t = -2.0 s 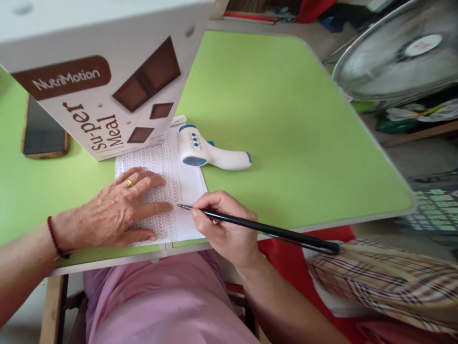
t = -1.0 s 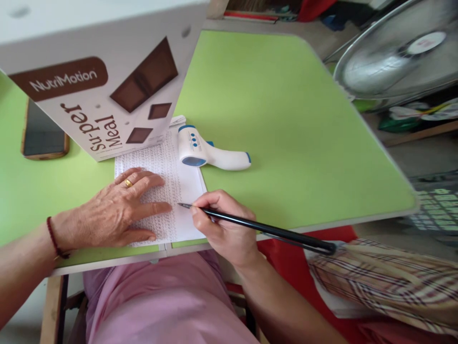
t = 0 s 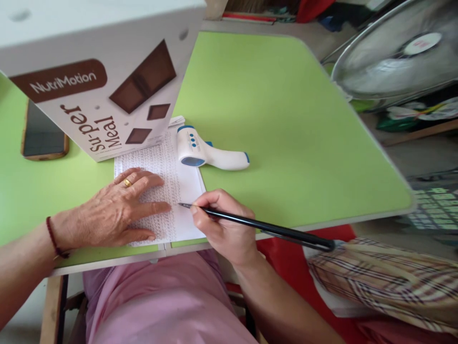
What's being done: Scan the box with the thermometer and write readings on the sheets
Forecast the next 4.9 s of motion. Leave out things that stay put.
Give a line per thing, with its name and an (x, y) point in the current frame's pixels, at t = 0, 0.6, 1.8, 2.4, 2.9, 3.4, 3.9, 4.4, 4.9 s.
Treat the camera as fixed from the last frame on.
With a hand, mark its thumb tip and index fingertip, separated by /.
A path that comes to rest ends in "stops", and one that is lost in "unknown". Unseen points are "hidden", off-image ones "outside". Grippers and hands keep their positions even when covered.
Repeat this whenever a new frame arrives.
white Super Meal box: (107, 79) (107, 79) (107, 79) (107, 79) (107, 79) (126, 102) (141, 120) (136, 125) (135, 123)
black pen: (258, 226) (264, 225) (259, 224) (258, 224) (199, 200) (171, 184) (171, 197) stops
left hand: (159, 235)/(172, 210) (159, 234)/(172, 209) (160, 233)/(172, 210) (159, 233)/(172, 210) (138, 210)/(139, 194) unknown
right hand: (192, 205)/(194, 212) (195, 204)/(198, 212) (194, 205)/(197, 211) (194, 204)/(197, 211) (215, 183)/(205, 183) (197, 185)/(188, 183) (194, 189)/(189, 186) (198, 184)/(191, 179) (207, 168)/(204, 150)

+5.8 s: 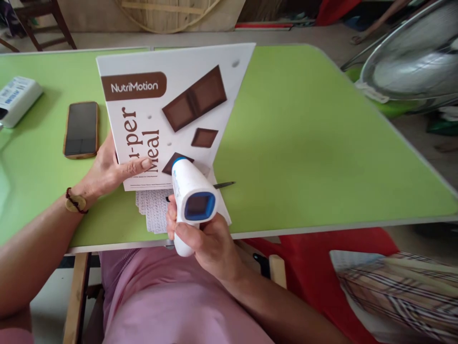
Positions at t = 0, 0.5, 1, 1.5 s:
white Super Meal box: (170, 115) (168, 111) (171, 132) (170, 136)
white and blue infrared thermometer: (190, 199) (191, 199) (285, 178) (242, 161)
left hand: (159, 163)/(147, 135) (160, 163)/(148, 138) (159, 161)/(152, 124) (157, 166)/(157, 128)
right hand: (170, 224)/(176, 219) (169, 223)/(174, 219) (246, 210)/(247, 207) (235, 168)/(229, 150)

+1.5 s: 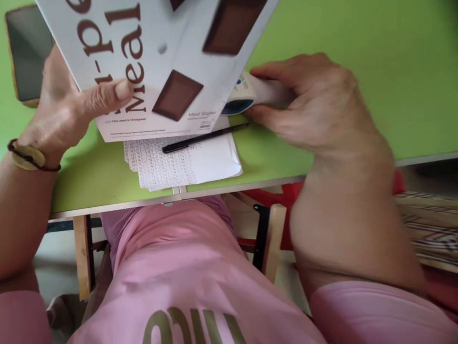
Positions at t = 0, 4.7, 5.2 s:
white Super Meal box: (157, 59) (142, 35) (143, 36)
white and blue infrared thermometer: (258, 93) (249, 86) (249, 86)
black pen: (205, 138) (306, 166) (301, 166)
left hand: (137, 99)/(131, 30) (133, 114)/(111, 72) (136, 113)/(109, 75)
right hand: (245, 106)/(240, 82) (214, 152)/(217, 158) (212, 152)/(215, 159)

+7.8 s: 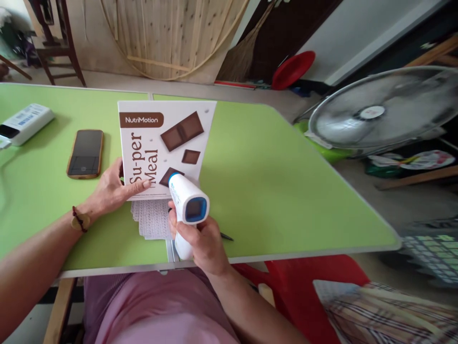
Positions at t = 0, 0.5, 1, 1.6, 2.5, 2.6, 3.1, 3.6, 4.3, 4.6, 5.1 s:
white Super Meal box: (164, 147) (163, 148) (165, 148) (156, 140) (153, 133) stops
white and blue infrared thermometer: (187, 208) (183, 208) (185, 209) (206, 197) (214, 181) stops
black pen: (226, 237) (226, 237) (226, 237) (226, 237) (202, 220) (201, 217) (251, 220) (229, 222) stops
left hand: (153, 183)/(141, 166) (152, 184)/(142, 166) (152, 186)/(142, 169) (148, 179)/(129, 157) (160, 204)/(151, 189) (167, 226)/(170, 213) (172, 231)/(178, 216) (170, 244)/(179, 221) (164, 229)/(177, 218) stops
right hand: (172, 221)/(170, 219) (166, 221)/(167, 222) (166, 221)/(168, 223) (208, 209)/(203, 188) (208, 225)/(204, 223) (214, 222)/(211, 224) (211, 214)/(203, 209) (195, 218)/(197, 222) stops

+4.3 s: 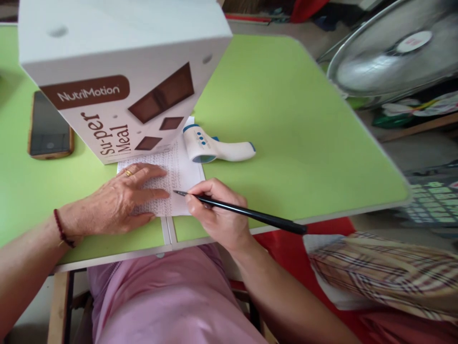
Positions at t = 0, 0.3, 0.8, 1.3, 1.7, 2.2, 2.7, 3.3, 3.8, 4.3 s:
black pen: (241, 211) (245, 209) (245, 210) (244, 211) (250, 208) (252, 209) (248, 209) (252, 210) (255, 213) (219, 225)
left hand: (155, 212)/(170, 197) (155, 211)/(170, 196) (155, 211)/(170, 194) (155, 210)/(170, 193) (156, 211)/(170, 192) (156, 212)/(170, 192) (155, 211)/(170, 193) (156, 211)/(170, 192) (156, 212)/(170, 193) (157, 213)/(170, 187)
right hand: (187, 194)/(190, 199) (189, 193)/(192, 197) (190, 194)/(192, 199) (191, 193)/(193, 198) (194, 192)/(197, 198) (197, 192)/(199, 198) (194, 192)/(196, 198) (197, 192)/(199, 199) (199, 193)/(202, 198) (182, 214)/(196, 196)

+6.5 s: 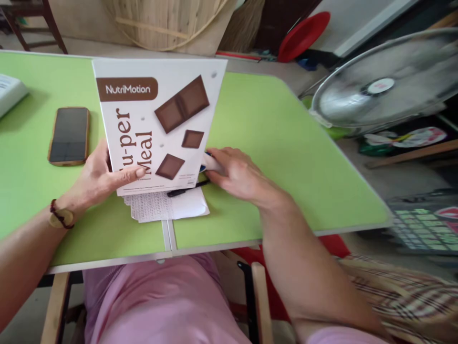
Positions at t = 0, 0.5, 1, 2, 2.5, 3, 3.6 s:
white and blue infrared thermometer: (212, 163) (231, 200) (184, 198) (183, 200) stops
left hand: (149, 172)/(139, 147) (150, 175)/(139, 152) (148, 177)/(139, 151) (148, 178)/(140, 151) (148, 179)/(139, 147) (149, 177)/(142, 156) (147, 181)/(143, 156)
right hand: (207, 172)/(202, 162) (202, 223)/(196, 197) (158, 222)/(159, 213) (153, 220)/(162, 237) (153, 221)/(165, 241) (153, 221)/(165, 243) (158, 223)/(161, 216)

